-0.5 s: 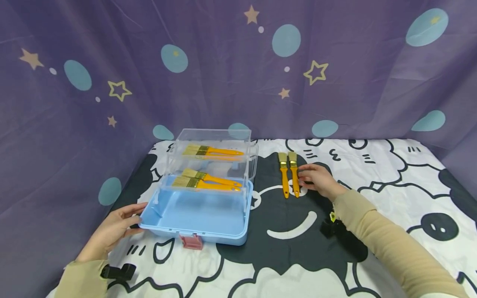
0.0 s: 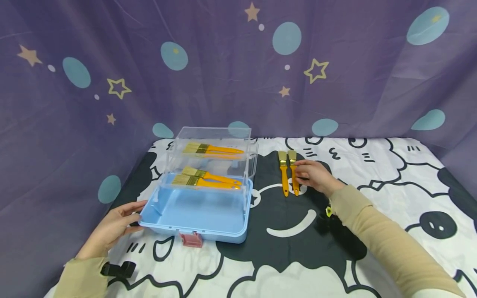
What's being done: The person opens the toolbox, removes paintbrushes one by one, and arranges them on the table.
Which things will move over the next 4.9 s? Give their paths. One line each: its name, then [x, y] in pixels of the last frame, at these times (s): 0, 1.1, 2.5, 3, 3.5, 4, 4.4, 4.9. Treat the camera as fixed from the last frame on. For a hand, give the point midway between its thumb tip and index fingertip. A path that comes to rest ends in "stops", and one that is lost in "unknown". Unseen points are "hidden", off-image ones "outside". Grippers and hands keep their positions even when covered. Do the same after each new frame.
right hand: [289, 166] [264, 138] [229, 130] [221, 134] [217, 141] [215, 146] [217, 147] [219, 147]

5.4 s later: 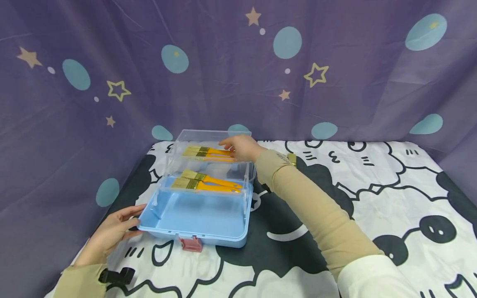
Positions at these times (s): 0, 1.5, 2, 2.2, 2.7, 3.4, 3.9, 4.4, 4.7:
orange-handled paintbrush: [214, 151] [214, 151] [214, 151] [214, 151] [214, 151] [211, 147] [210, 141] [213, 133] [215, 135]
right hand: [220, 150] [221, 152] [221, 152] [221, 153] [221, 153] [220, 151] [223, 145] stops

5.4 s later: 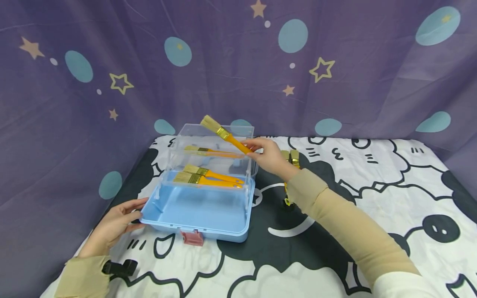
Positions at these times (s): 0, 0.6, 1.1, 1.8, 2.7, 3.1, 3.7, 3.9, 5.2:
orange-handled paintbrush: [228, 137] [241, 152] [253, 163] [268, 165] [292, 151] [304, 147] [320, 151] [321, 152] [311, 168]
right hand: [239, 149] [246, 164] [257, 174] [271, 178] [290, 164] [302, 158] [314, 158] [315, 158] [309, 173]

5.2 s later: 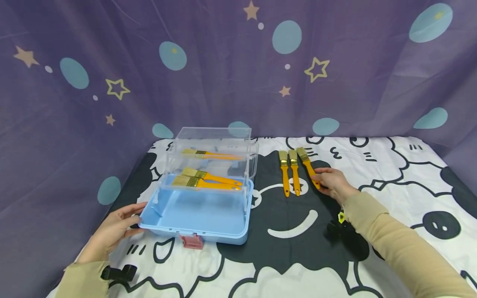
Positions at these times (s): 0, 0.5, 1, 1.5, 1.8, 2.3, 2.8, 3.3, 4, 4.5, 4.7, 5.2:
right hand: [308, 173] [307, 176] [305, 178] [304, 179] [306, 180] [306, 179] [306, 178] [306, 176] [300, 176] [296, 173] [291, 170] [284, 157]

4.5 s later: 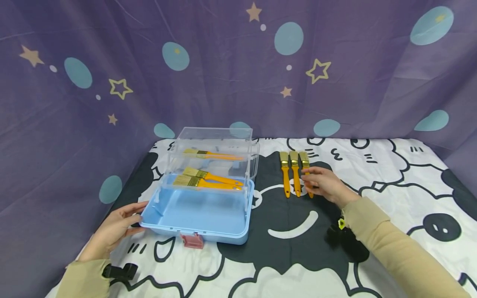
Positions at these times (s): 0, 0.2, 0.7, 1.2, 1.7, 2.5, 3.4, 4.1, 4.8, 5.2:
right hand: [296, 174] [292, 171] [285, 158] [271, 144] [261, 133] [232, 138] [220, 145] [219, 148] stops

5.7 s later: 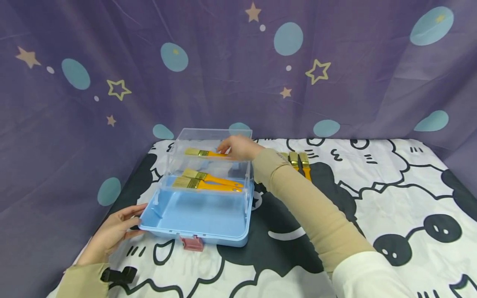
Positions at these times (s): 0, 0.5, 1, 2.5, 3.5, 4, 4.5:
orange-handled paintbrush: [214, 155] [214, 154] [213, 154] [214, 132] [223, 141] [231, 149] [238, 156]
right hand: [216, 154] [215, 155] [217, 153] [216, 139] [224, 149] [232, 158] [239, 163]

